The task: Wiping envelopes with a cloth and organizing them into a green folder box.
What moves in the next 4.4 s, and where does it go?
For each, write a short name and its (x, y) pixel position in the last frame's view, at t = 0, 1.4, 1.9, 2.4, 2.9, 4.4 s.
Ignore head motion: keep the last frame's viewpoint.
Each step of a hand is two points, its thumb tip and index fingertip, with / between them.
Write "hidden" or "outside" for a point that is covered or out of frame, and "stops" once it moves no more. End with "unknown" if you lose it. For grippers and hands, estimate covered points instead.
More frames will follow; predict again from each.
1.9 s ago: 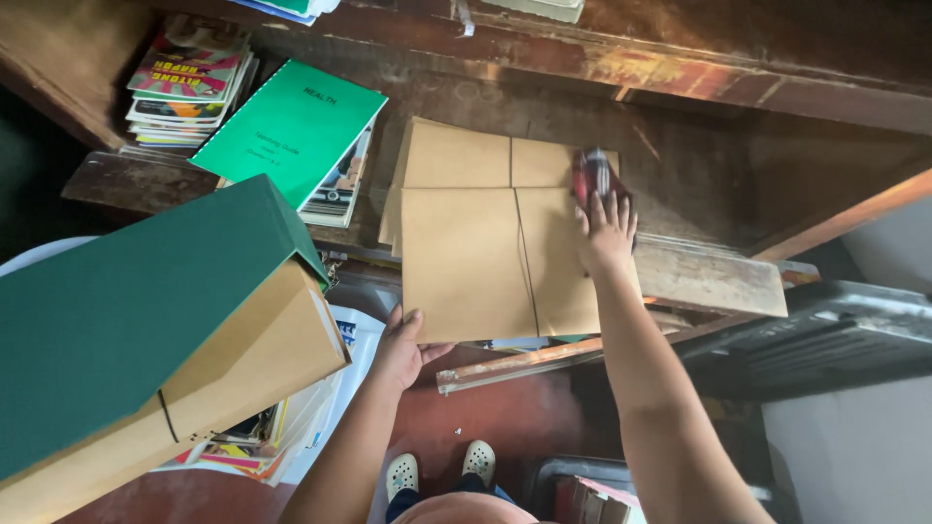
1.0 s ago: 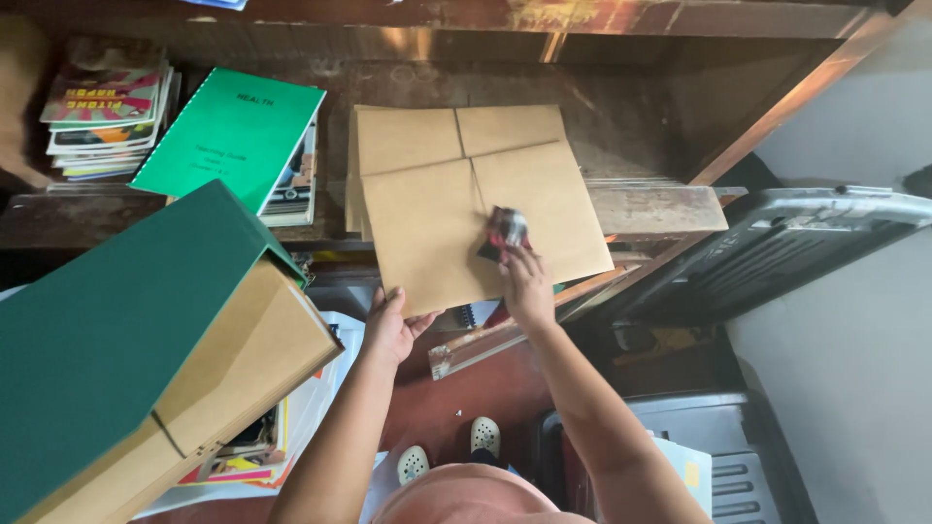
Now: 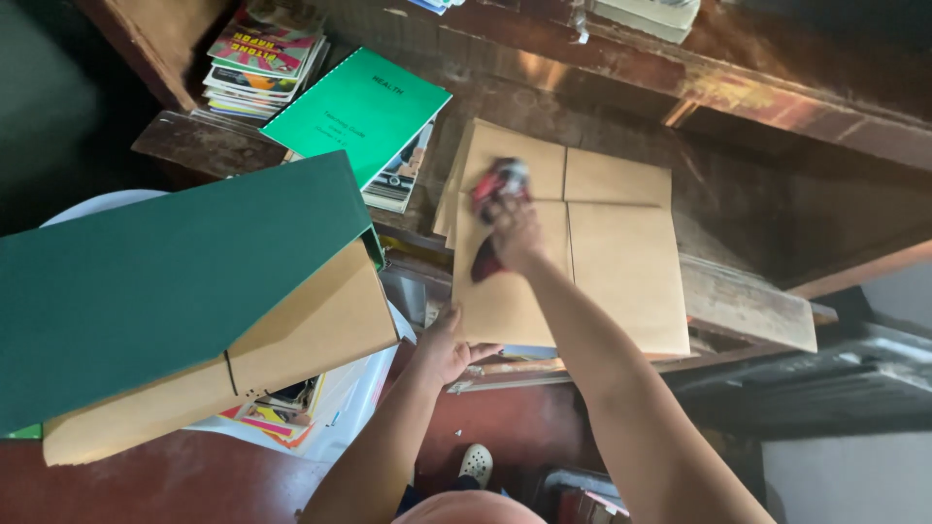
red plaid cloth: (499, 192) (612, 322) (637, 220) (622, 217) (593, 307) (695, 442)
brown string-tied envelope: (569, 275) (575, 282) (567, 280) (570, 277) (570, 272) (535, 386)
left hand: (452, 302)/(461, 295) (451, 295)/(458, 293) (448, 298)/(454, 291) (448, 299)/(453, 288) (453, 297)/(461, 293) (375, 410)/(389, 379)
right hand: (490, 225)/(485, 205) (622, 354)/(619, 336) (610, 251)/(619, 227) (586, 247)/(610, 216) (568, 343)/(578, 317) (740, 435)/(724, 430)

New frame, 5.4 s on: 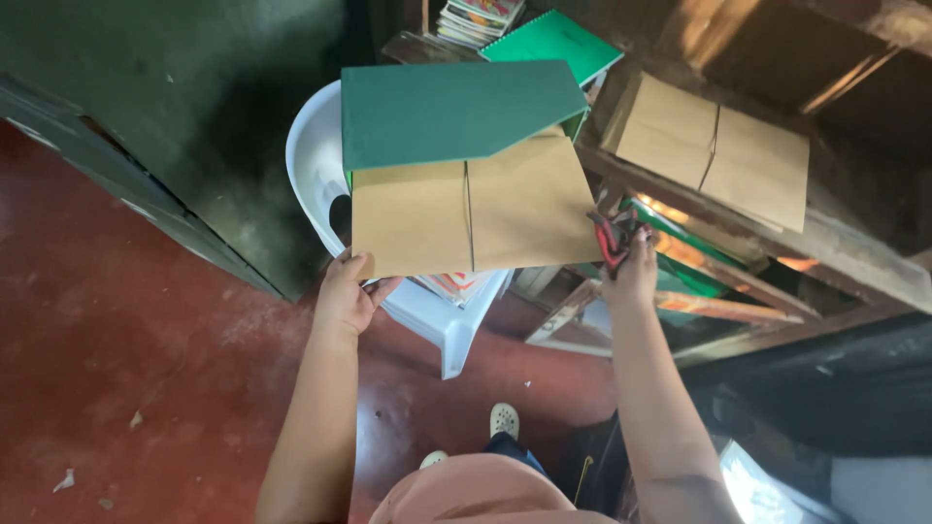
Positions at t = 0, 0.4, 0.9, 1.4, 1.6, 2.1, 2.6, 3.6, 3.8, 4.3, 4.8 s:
red plaid cloth: (615, 237) (584, 194) (565, 183) (594, 168) (634, 200) (681, 304) (758, 309) (772, 255) (787, 245) (756, 197) (696, 176)
brown string-tied envelope: (470, 204) (457, 188) (454, 187) (456, 178) (467, 183) stops
brown string-tied envelope: (712, 148) (712, 148) (712, 148) (712, 148) (712, 148) (712, 148) (712, 148) (713, 200) (728, 210) (720, 212) (714, 211)
left hand: (362, 248)/(360, 241) (358, 213)/(337, 226) (343, 197)/(356, 203) (355, 181)/(375, 194) (387, 204)/(404, 220) (482, 232)/(491, 236) (595, 223)/(603, 223) (615, 202)/(576, 208) (641, 218)/(620, 216) (625, 233)/(601, 227) (612, 232)/(591, 226)
right hand: (641, 221)/(631, 225) (612, 182)/(612, 186) (599, 169)/(606, 174) (632, 169)/(613, 166) (665, 204)/(645, 197) (730, 303)/(704, 298) (768, 316)/(773, 313) (771, 271)/(781, 261) (761, 256)/(781, 244) (714, 223)/(733, 198) (682, 207)/(689, 185)

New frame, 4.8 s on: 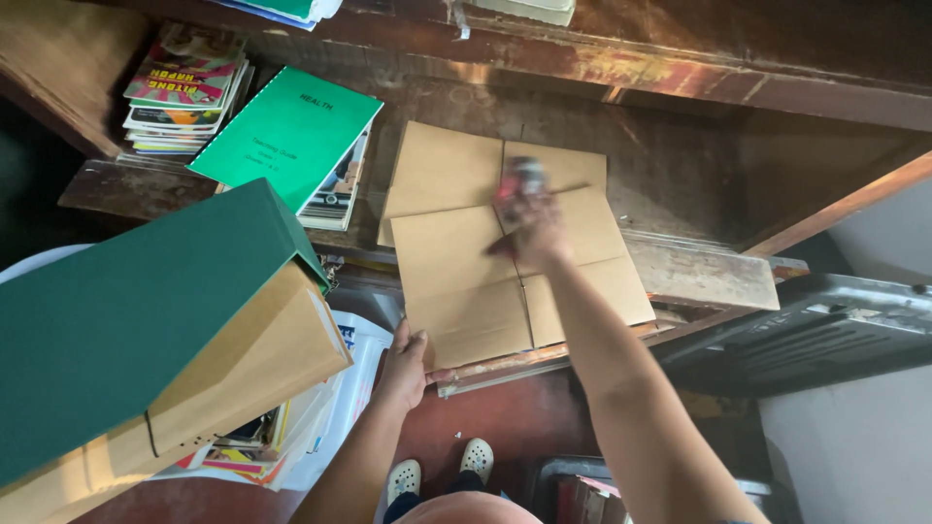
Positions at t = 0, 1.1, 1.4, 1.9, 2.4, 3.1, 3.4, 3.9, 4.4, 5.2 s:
red plaid cloth: (518, 189) (466, 211) (451, 226) (425, 287) (404, 304) (621, 266) (508, 194) (543, 202) (619, 339) (625, 338)
brown string-tied envelope: (520, 275) (510, 274) (509, 276) (508, 281) (503, 290) (498, 286) (504, 285) (515, 288) (518, 293) (644, 308)
left hand: (421, 328)/(405, 316) (420, 316)/(412, 301) (418, 317)/(405, 305) (396, 298)/(405, 302) (401, 292)/(401, 294) (406, 315)/(393, 295) (401, 315)/(389, 295) (407, 315)/(395, 296) (414, 314)/(401, 297) (515, 319)/(487, 300)
right hand: (516, 230)/(514, 202) (461, 238)/(474, 208) (442, 281)/(438, 243) (423, 340)/(416, 314) (401, 354)/(402, 338) (589, 281)/(606, 255) (496, 219)/(488, 209) (520, 238)/(527, 211) (629, 328)/(650, 324) (657, 332)/(677, 335)

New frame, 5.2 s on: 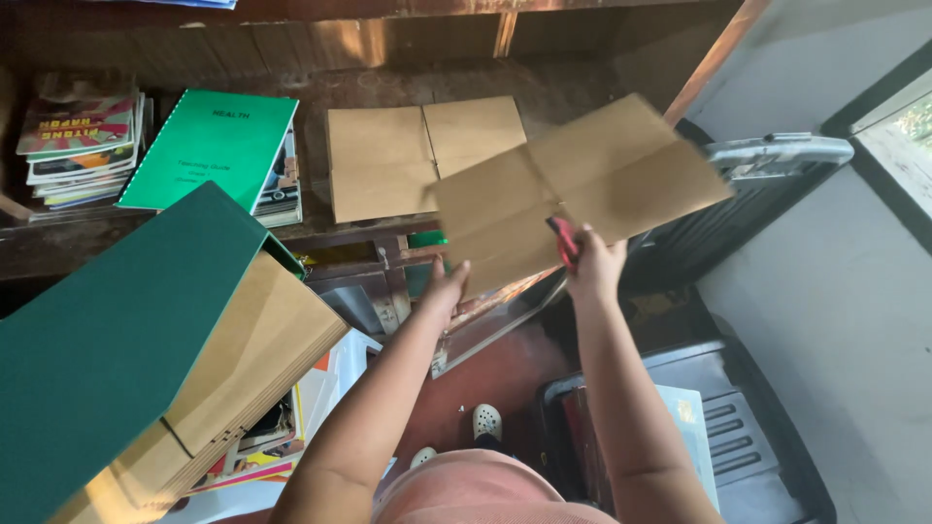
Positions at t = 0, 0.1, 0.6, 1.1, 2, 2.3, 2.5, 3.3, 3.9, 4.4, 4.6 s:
red plaid cloth: (564, 240) (582, 234) (507, 190) (434, 208) (393, 179) (386, 262) (444, 261) (443, 152) (455, 147) (469, 207) (553, 182)
brown string-tied envelope: (568, 196) (610, 177) (490, 184) (472, 217) (469, 210) (469, 212) (467, 217) (443, 215) (454, 211) stops
left hand: (467, 258)/(437, 254) (476, 255)/(441, 245) (362, 195)/(403, 187) (388, 281)/(370, 268) (384, 276)/(372, 274) (363, 262)/(385, 269) (392, 270)/(382, 279) (374, 285)/(360, 280) stops
right hand: (587, 225)/(603, 221) (612, 228)/(640, 213) (509, 261)/(506, 214) (449, 251)/(437, 225) (381, 223)/(389, 184) (393, 294)/(397, 282) (457, 265)/(458, 263) (445, 182)/(438, 160) (461, 188)/(452, 160) (478, 250)/(468, 224) (545, 210)/(529, 199)

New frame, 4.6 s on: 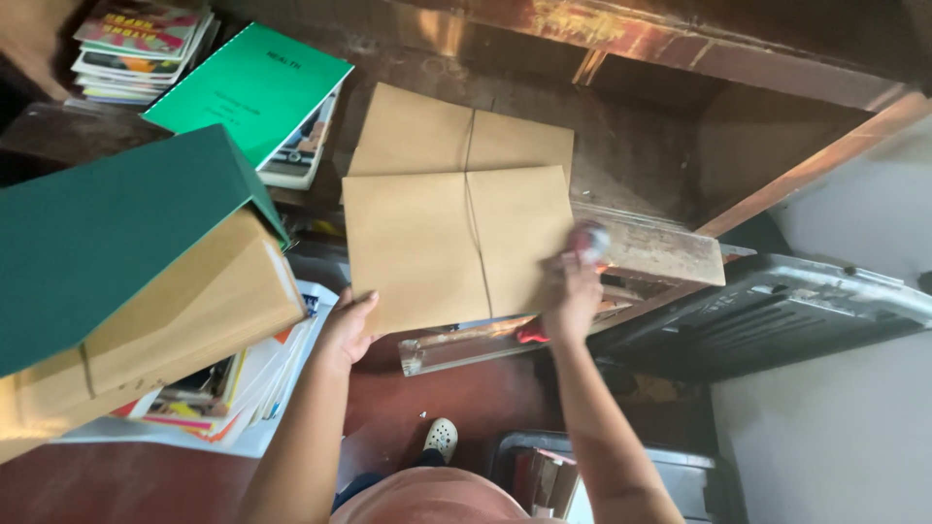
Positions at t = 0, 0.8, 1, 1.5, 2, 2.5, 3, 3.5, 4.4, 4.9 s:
red plaid cloth: (585, 247) (571, 371) (500, 375) (359, 323) (325, 255) (329, 238) (398, 270) (520, 270) (482, 181) (490, 199)
brown string-tied envelope: (463, 249) (374, 363) (275, 400) (118, 372) (113, 332) (155, 310) (133, 311) stops
brown string-tied envelope: (467, 144) (467, 144) (467, 144) (467, 144) (467, 144) (467, 144) (467, 144) (467, 144) (467, 144) (469, 184)
left hand: (375, 289)/(364, 282) (265, 434)/(261, 399) (178, 475)/(169, 433) (33, 465)/(35, 443) (101, 406)/outside (91, 380)/outside (173, 395)/(100, 409) (364, 341)/(360, 314) (385, 197)/(349, 177) (394, 239)/(366, 223)
right hand: (568, 273)/(555, 257) (578, 351)/(585, 342) (505, 351)/(512, 338) (362, 300)/(369, 285) (328, 254)/(332, 242) (329, 218)/(337, 211) (423, 266)/(411, 258) (542, 262)/(532, 264) (484, 216)/(484, 189) (496, 235)/(493, 220)

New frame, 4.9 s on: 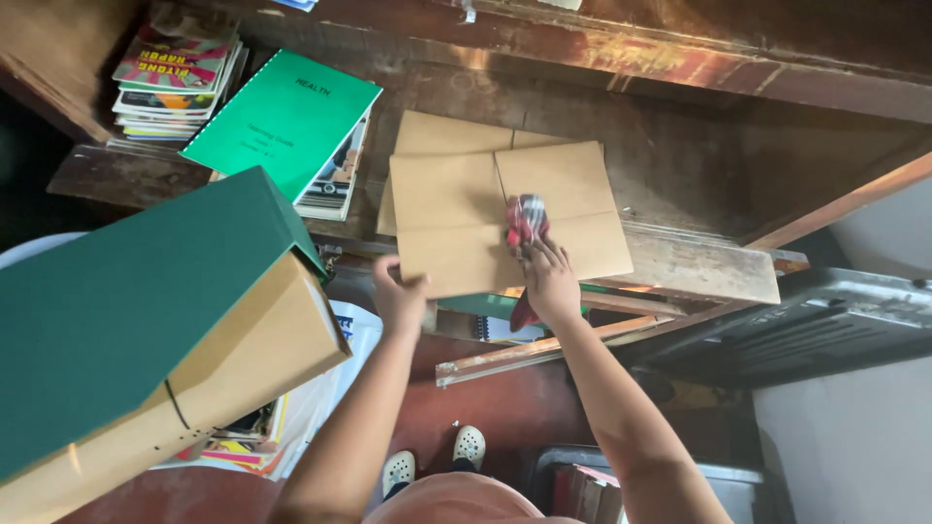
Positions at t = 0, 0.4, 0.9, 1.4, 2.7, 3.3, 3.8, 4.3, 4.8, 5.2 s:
red plaid cloth: (526, 227) (568, 190) (564, 174) (514, 255) (419, 234) (439, 281) (493, 275) (606, 325) (577, 320) (665, 363)
brown string-tied envelope: (508, 220) (508, 257) (493, 265) (495, 249) (494, 263) (498, 264) (506, 284) (600, 252) (530, 269) (534, 251)
left hand: (429, 277)/(400, 260) (436, 315)/(396, 292) (404, 305)/(382, 295) (409, 288)/(390, 279) (392, 286)/(409, 294) (408, 288)/(428, 290) (426, 278)/(452, 269) (456, 293)/(436, 303) (437, 299)/(429, 297) (431, 289)/(427, 276)
right hand: (532, 265)/(530, 249) (555, 214)/(544, 201) (544, 191)/(563, 167) (521, 268)/(529, 253) (400, 281)/(411, 251) (428, 335)/(436, 301) (510, 322)/(497, 296) (658, 312)/(678, 310) (600, 302)/(589, 307) (682, 363)/(687, 355)

